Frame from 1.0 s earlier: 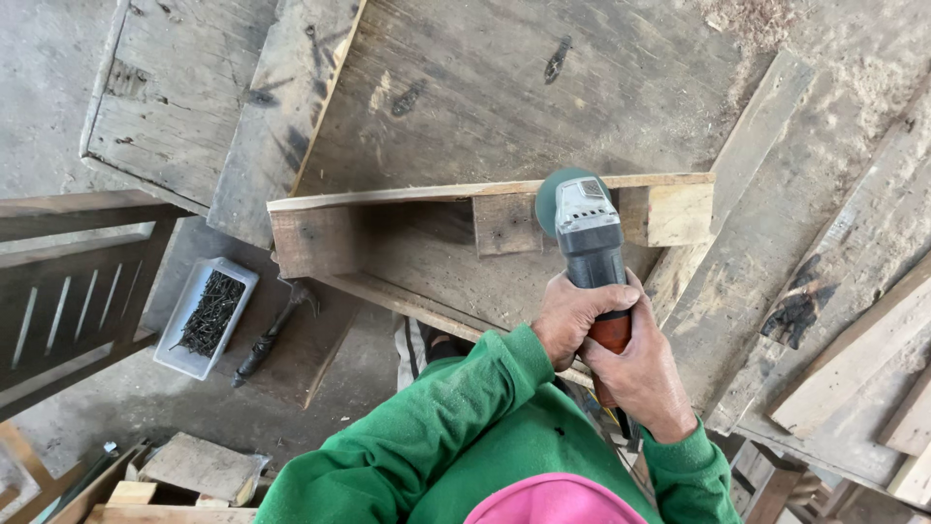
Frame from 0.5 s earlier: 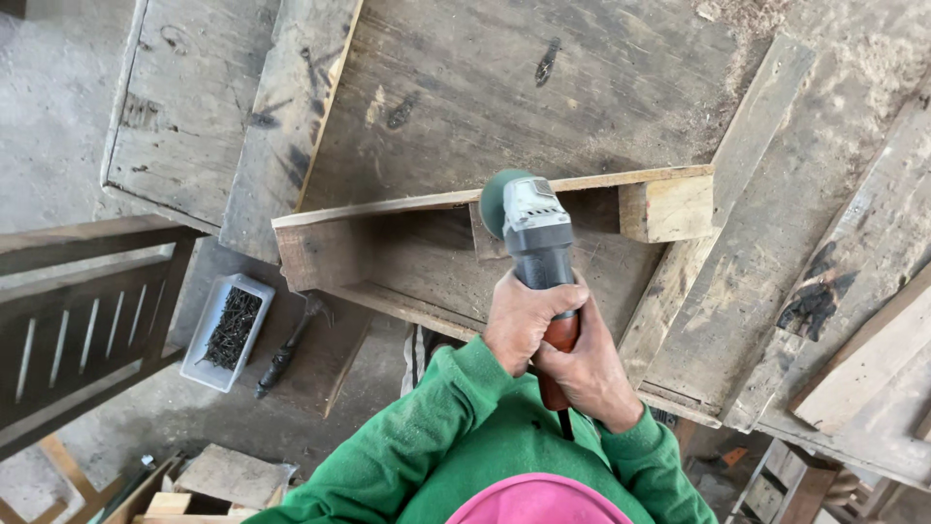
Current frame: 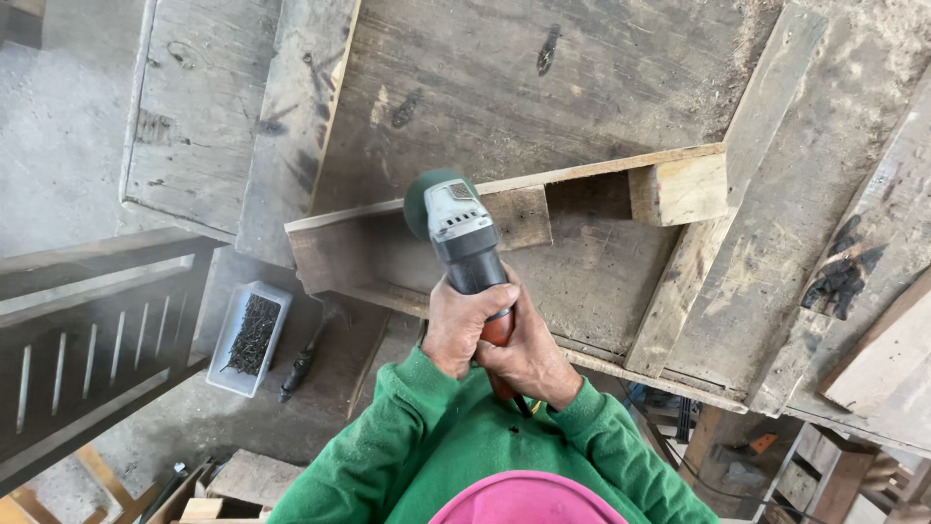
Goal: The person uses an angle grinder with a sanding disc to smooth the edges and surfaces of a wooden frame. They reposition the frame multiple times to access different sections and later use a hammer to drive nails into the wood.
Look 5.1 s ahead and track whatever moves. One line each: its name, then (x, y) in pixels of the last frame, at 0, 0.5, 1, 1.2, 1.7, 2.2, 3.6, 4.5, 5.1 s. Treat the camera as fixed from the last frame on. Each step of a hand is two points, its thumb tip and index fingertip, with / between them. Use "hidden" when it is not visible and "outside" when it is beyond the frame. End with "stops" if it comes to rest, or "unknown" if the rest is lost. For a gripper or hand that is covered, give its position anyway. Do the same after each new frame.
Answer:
angle grinder with green sanding disc: (470, 259) (508, 267) (500, 276) (450, 281) (380, 284) (383, 279) (405, 290) (411, 277) (407, 285)
left hand: (512, 292)/(500, 275) (547, 297)/(538, 282) (537, 304)/(531, 287) (489, 302)/(485, 287) (419, 305)/(420, 289) (422, 298)/(421, 285) (447, 308)/(447, 297) (446, 303)/(443, 286) (442, 298)/(442, 281)
right hand: (474, 349)/(491, 264) (511, 350)/(530, 277) (499, 357)/(524, 277) (456, 360)/(474, 277) (399, 365)/(414, 275) (403, 358)/(417, 273) (424, 365)/(432, 288) (428, 357)/(445, 279) (418, 356)/(440, 272)

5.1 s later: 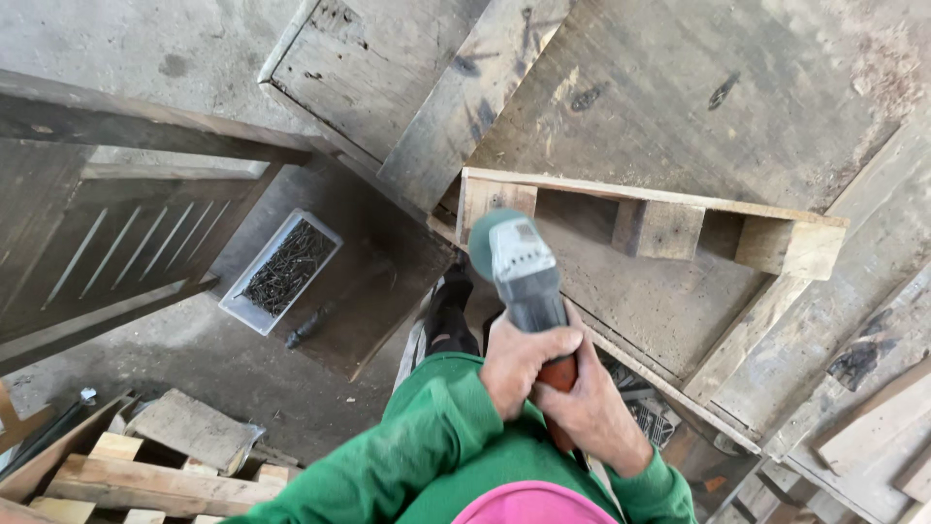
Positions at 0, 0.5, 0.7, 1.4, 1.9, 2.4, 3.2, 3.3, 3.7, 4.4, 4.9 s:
angle grinder with green sanding disc: (531, 295) (518, 289) (517, 272) (504, 293) (503, 283) (497, 291) (549, 308) (557, 309) (504, 306) (558, 321) (539, 320)
left hand: (574, 325)/(568, 303) (564, 324)/(559, 305) (560, 315)/(554, 297) (549, 327)/(543, 306) (548, 323)/(540, 299) (541, 327)/(536, 304) (593, 345)/(582, 316) (599, 345)/(586, 316) (555, 337)/(545, 311) (603, 360)/(586, 325) (584, 356)/(571, 325)
right hand: (529, 377)/(564, 290) (527, 379)/(554, 286) (529, 371)/(556, 282) (517, 382)/(533, 298) (521, 379)/(539, 288) (522, 389)/(530, 293) (564, 396)/(582, 306) (566, 396)/(586, 306) (530, 392)/(541, 308) (567, 402)/(596, 318) (553, 402)/(577, 314)

